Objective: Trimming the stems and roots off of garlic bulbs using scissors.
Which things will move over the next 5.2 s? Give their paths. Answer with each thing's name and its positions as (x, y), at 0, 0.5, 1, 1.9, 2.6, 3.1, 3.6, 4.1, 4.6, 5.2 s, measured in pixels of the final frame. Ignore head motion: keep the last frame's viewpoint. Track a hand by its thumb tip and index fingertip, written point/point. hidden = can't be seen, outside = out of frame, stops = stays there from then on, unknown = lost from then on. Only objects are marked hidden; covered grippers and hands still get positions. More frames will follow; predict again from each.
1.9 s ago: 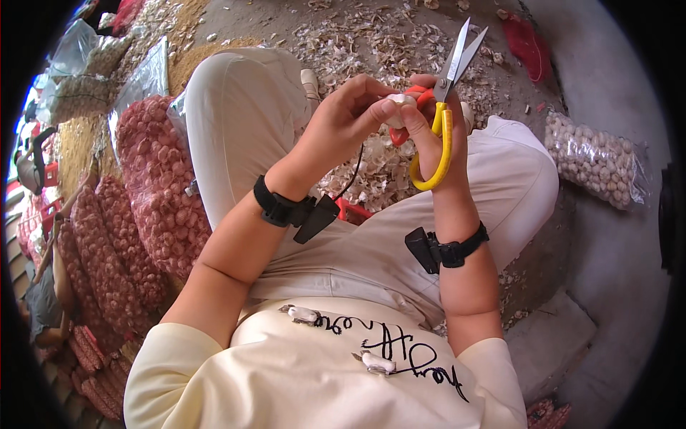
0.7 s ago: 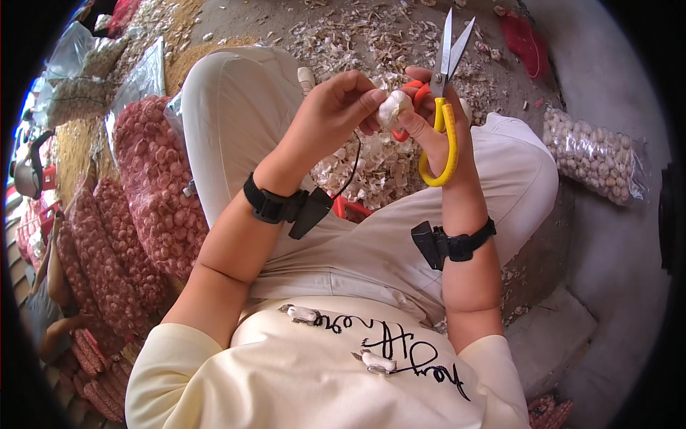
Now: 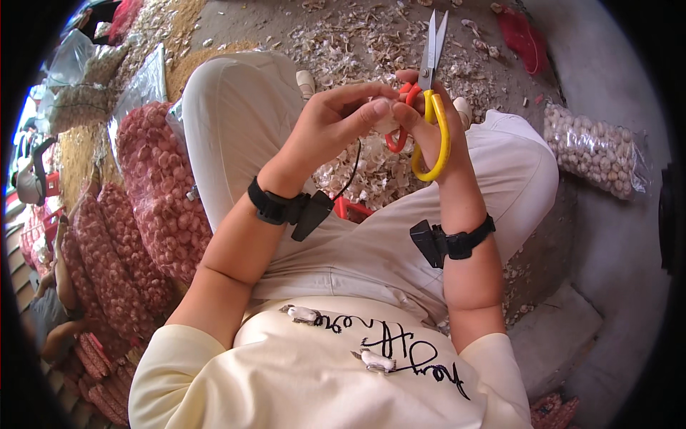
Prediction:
yellow and orange scissors: (426, 88) (447, 86) (439, 89) (432, 86) (434, 89) (431, 104) (433, 84) (422, 99) (441, 89) (504, 83)
small garlic bulb: (387, 114) (396, 96) (387, 96) (386, 99) (384, 95) (388, 95) (385, 98) (376, 91) hidden hidden
left hand: (386, 108)/(394, 95) (383, 100)/(390, 77) (391, 110)/(380, 71) (371, 87)/(384, 86) (393, 117)/(386, 62) (386, 107)/(389, 76) (379, 113)/(380, 70) (385, 110)/(376, 72) (147, 155)/(156, 154) (168, 64)/(177, 60)
right hand: (391, 109)/(402, 76) (406, 97)/(425, 66) (397, 105)/(417, 68) (391, 108)/(404, 73) (391, 109)/(405, 72) (392, 111)/(409, 79) (406, 94)/(413, 71) (384, 111)/(399, 76) (416, 103)/(424, 78) (505, 85)/(479, 67)

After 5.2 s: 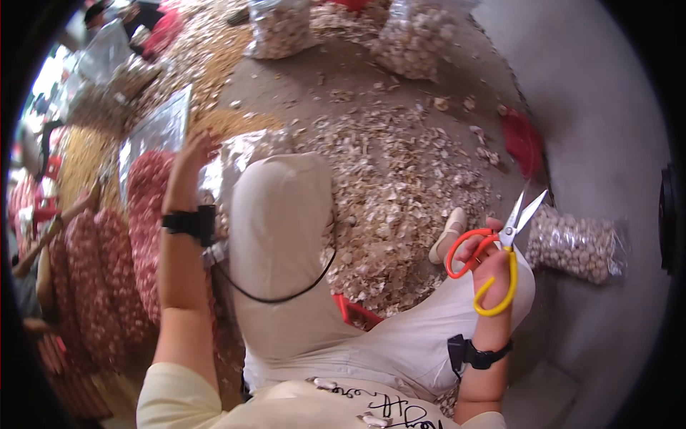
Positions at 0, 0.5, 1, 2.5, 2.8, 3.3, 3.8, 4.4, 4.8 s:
yellow and orange scissors: (505, 241) (550, 240) (532, 244) (471, 224) (423, 246) (413, 247) (415, 249) (457, 237) (462, 243)
large garlic bulb: (441, 103) (441, 103) (435, 112) (407, 234) (390, 219) (396, 219) (397, 215) (426, 243) (425, 250)
left hand: (205, 132)/(213, 129) (422, 112)/(419, 104) (438, 117)/(431, 112) (394, 206)/(416, 224) (365, 186)/(399, 211) (413, 229)/(388, 196) (411, 223)/(390, 192) (421, 239)/(424, 209) (425, 249)/(424, 220)
right hand: (506, 250)/(488, 220) (555, 243)/(544, 233) (537, 242)/(526, 241) (457, 231)/(449, 217) (404, 264)/(420, 233) (391, 268)/(403, 235) (400, 258)/(400, 248) (429, 248)/(438, 221) (435, 254)/(447, 224)

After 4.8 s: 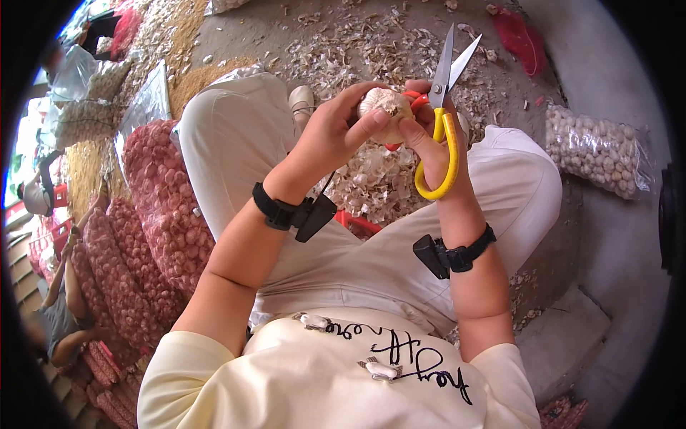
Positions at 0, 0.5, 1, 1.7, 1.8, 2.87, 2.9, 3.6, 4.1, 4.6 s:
left hand: (387, 115)/(386, 89) (373, 99)/(382, 86) (381, 117)/(379, 104) (363, 101)/(358, 87) (376, 112)/(371, 77) (385, 114)/(378, 80) (388, 114)/(380, 80) (394, 116)/(389, 83) (354, 81)/(364, 69) (389, 122)/(369, 98)
right hand: (402, 120)/(413, 87) (415, 112)/(422, 80) (402, 120)/(414, 85) (409, 117)/(420, 83) (414, 114)/(423, 80) (407, 111)/(411, 97) (408, 110)/(413, 97) (410, 110)/(414, 93) (415, 112)/(408, 90) (407, 105)/(404, 92)

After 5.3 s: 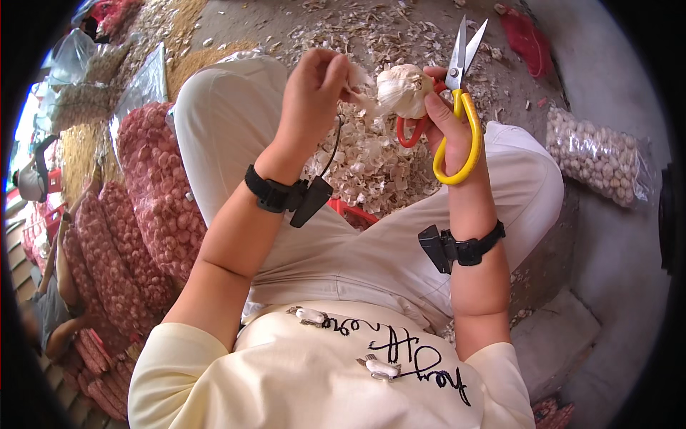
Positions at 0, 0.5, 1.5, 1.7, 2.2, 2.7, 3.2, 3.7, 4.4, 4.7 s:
yellow and orange scissors: (454, 87) (469, 85) (451, 93) (446, 94) (448, 94) (457, 93) (472, 88) (440, 99) (470, 86) (463, 87)
large garlic bulb: (404, 91) (420, 86) (410, 110) (408, 111) (410, 109) (408, 107) (424, 102) (393, 121) (396, 101) (400, 113)
left hand: (345, 60)/(351, 66) (360, 82)/(360, 75) (386, 109)/(392, 97) (391, 108)/(392, 99) (391, 104)/(392, 96) (368, 66)/(372, 58) (357, 70)/(347, 73) (391, 95)/(382, 108) (404, 128)/(403, 70) (403, 141)/(412, 87)
right hand: (430, 95)/(428, 73) (454, 90)/(443, 68) (422, 107)/(428, 86) (416, 109)/(424, 87) (416, 109)/(424, 88) (428, 114)/(431, 78) (462, 95)/(445, 68) (403, 133)/(413, 81) (448, 85)/(446, 72) (425, 99)/(438, 75)

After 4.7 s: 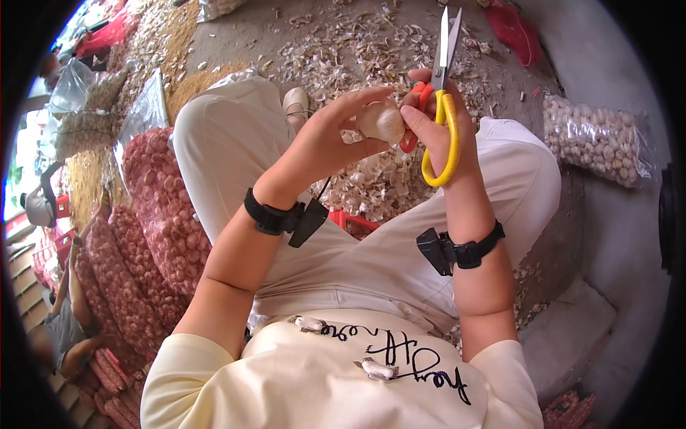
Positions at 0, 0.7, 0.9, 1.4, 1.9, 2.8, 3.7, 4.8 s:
yellow and orange scissors: (439, 87) (429, 101) (426, 98) (427, 98) (440, 94) (406, 120) (415, 96) (427, 88)
large garlic bulb: (381, 121) (377, 116) (366, 118) (368, 120) (347, 104) (361, 111) (374, 98) (188, 64)
left hand: (387, 149)/(390, 94) (386, 145)/(383, 90) (387, 143)/(378, 97) (383, 139)/(379, 91) (308, 78)/(369, 90) (336, 82)/(378, 110) (380, 117)/(358, 90) (164, 61)/(182, 45)
right hand: (403, 104)/(414, 79) (404, 112)/(407, 82) (395, 113)/(398, 85) (388, 116)/(401, 86) (399, 103)/(425, 77) (379, 125)/(391, 91) (389, 101)/(388, 91) (416, 89)/(406, 77)

